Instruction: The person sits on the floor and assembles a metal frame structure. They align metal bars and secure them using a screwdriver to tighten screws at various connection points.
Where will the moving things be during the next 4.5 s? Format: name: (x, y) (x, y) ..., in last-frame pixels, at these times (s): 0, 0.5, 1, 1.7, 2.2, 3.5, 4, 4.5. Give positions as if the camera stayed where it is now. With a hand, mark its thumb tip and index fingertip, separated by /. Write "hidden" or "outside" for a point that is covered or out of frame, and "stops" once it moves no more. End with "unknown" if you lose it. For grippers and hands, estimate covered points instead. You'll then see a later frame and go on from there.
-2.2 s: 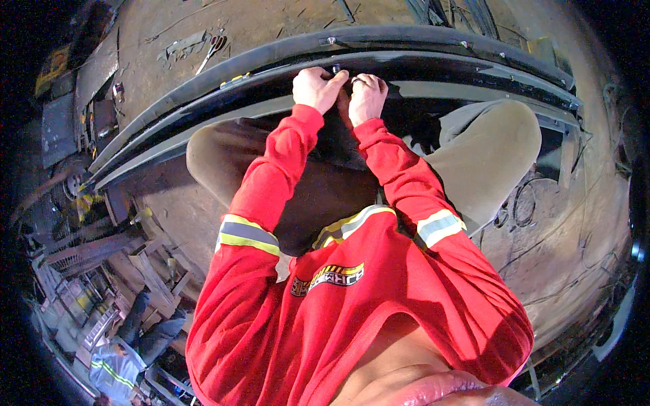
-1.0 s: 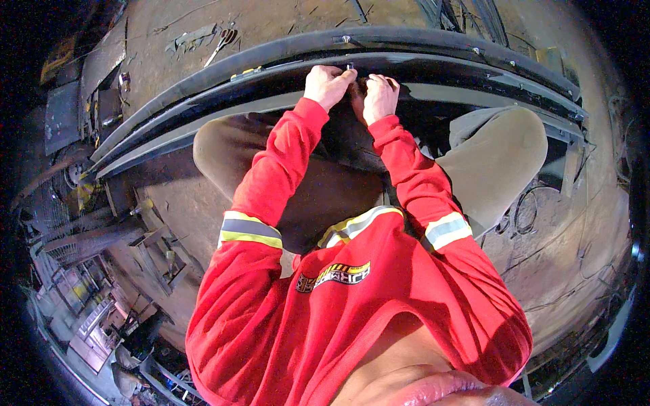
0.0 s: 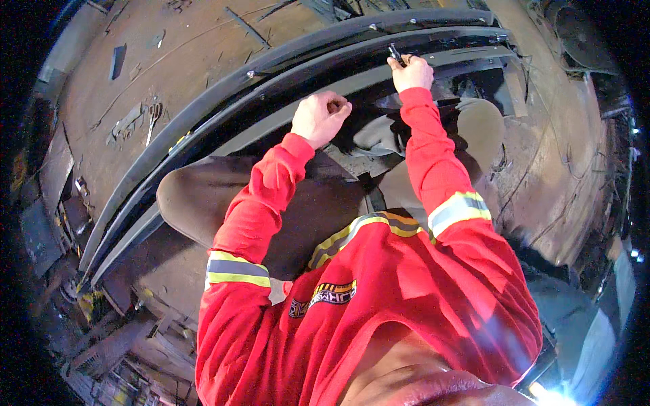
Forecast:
left hand: (347, 106)/(342, 105) (349, 107)/(342, 108) (344, 109)/(339, 108) (345, 110)/(341, 110) (348, 111)/(341, 111) (347, 112)/(340, 110) (349, 110)/(343, 109) (184, 95)/(179, 95)
right hand: (388, 61)/(400, 60) (392, 56)/(400, 58) (386, 54)/(400, 57) (389, 46)/(398, 56) (391, 53)/(404, 53) (390, 52)/(399, 53) (390, 55)/(402, 53) (395, 55)/(407, 55)

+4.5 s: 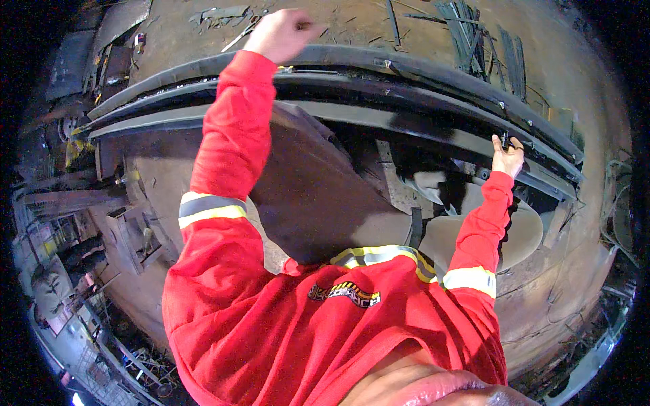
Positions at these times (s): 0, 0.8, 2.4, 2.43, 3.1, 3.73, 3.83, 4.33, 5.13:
left hand: (320, 33)/(313, 29) (265, 74)/(246, 74) (292, 56)/(291, 57) (290, 56)/(289, 59) (308, 48)/(307, 50) (364, 45)/(368, 43) (364, 48)/(369, 47) (363, 51)/(365, 53) (376, 50)/(381, 50)

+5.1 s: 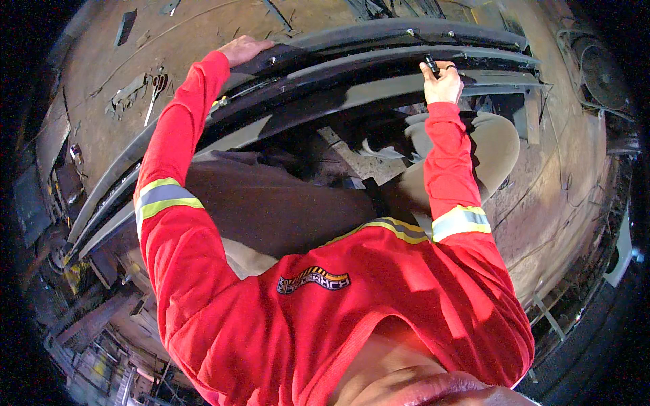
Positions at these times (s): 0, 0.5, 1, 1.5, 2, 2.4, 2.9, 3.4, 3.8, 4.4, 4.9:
blue-handled screwdriver: hidden (246, 23) (196, 145) (203, 134) stops
small black and silver socket tool: (433, 66) (435, 65) (436, 64) (430, 60) (426, 60) (421, 58) (422, 60) (422, 60) (428, 68) stops
left hand: (266, 49)/(272, 46) (245, 32)/(239, 32) (193, 128)/(179, 130) (228, 93)/(195, 99) (230, 86)/(202, 92) (229, 90)/(206, 94) (415, 65)/(400, 69) (431, 61)/(414, 72) (436, 68)/(417, 76) (437, 70)/(425, 83) (458, 65)/(435, 63)
right hand: (422, 66)/(434, 66) (421, 65)/(435, 63) (423, 59)/(431, 67) (417, 62)/(431, 62) (412, 61)/(431, 58) (416, 60)/(422, 65) (417, 61)/(427, 60) (431, 73)/(431, 68) (436, 85)/(436, 82) (434, 84)/(441, 76) (457, 76)/(445, 73)

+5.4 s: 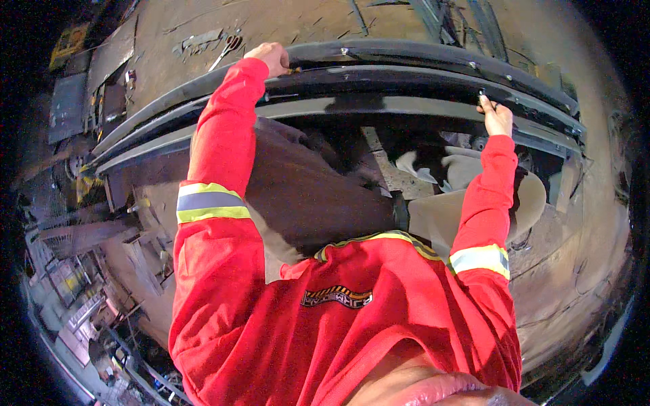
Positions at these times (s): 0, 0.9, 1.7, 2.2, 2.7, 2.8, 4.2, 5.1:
yellow and black screwdriver: (288, 71) (305, 59) (441, 101) (449, 99) (450, 100) (451, 100) (438, 93) (445, 94)
left hand: (288, 68)/(284, 63) (299, 65)/(296, 57) (431, 110)/(447, 96) (433, 109)/(451, 98) (431, 113)/(448, 100) (432, 112)/(448, 100) (428, 105)/(435, 91) (440, 106)/(442, 95)

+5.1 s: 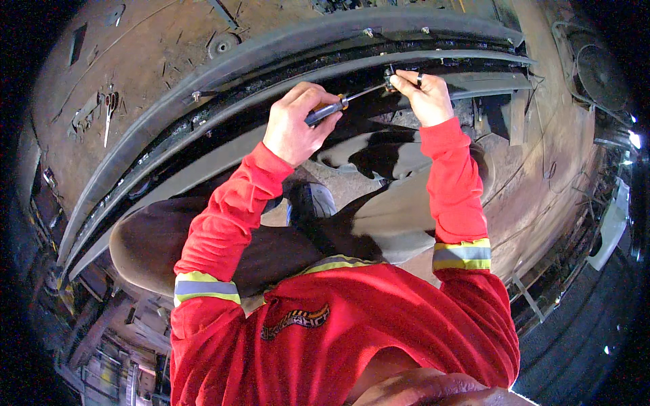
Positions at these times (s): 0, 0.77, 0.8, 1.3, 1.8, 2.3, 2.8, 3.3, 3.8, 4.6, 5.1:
yellow and black screwdriver: (337, 105) (424, 77) (424, 77) (453, 25) (327, 97) (327, 98) (326, 98) (325, 96) (331, 95) hidden hidden
left hand: (337, 114)/(336, 100) (481, 81)/(478, 66) (481, 77)/(477, 63) (456, 33)/(447, 19) (321, 117)/(316, 105) (318, 114)/(310, 98) (317, 113)/(308, 98) (319, 112)/(312, 97) (320, 109)/(315, 96) (378, 111)/(391, 89) (514, 95)/(513, 85)
right hand: (392, 78)/(393, 74) (386, 84)/(394, 77) (386, 83)/(394, 77) (384, 75)/(386, 74) (393, 74)/(392, 71) (390, 73)/(392, 70) (390, 74)/(393, 70) (390, 75)/(393, 70) (390, 75)/(399, 67) (386, 90)/(387, 81) (384, 88)/(387, 87)

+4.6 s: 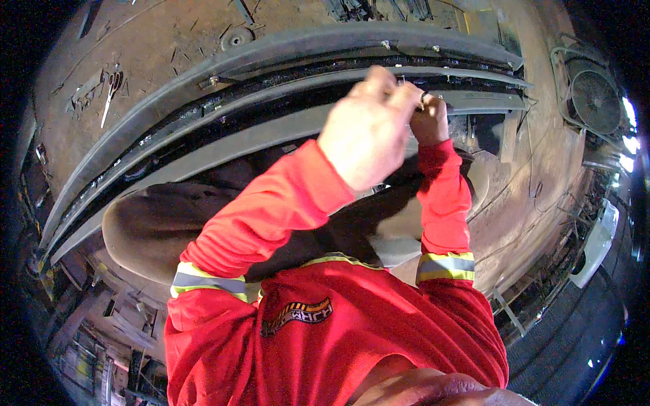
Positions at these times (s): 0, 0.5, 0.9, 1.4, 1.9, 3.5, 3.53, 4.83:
yellow and black screwdriver: hidden hidden (458, 84) (411, 41) (226, 79) stops
left hand: (398, 116)/(413, 97) (512, 116)/(512, 106) (476, 106)/(473, 100) outside (391, 75)/(388, 61) (385, 78)/(389, 67) stops
right hand: (396, 100)/(397, 92) (393, 98)/(396, 97) (394, 95)/(395, 101) (394, 86)/(397, 90) (397, 87)/(409, 87) (397, 93)/(410, 94) (398, 93)/(411, 94) (411, 102)/(425, 106)

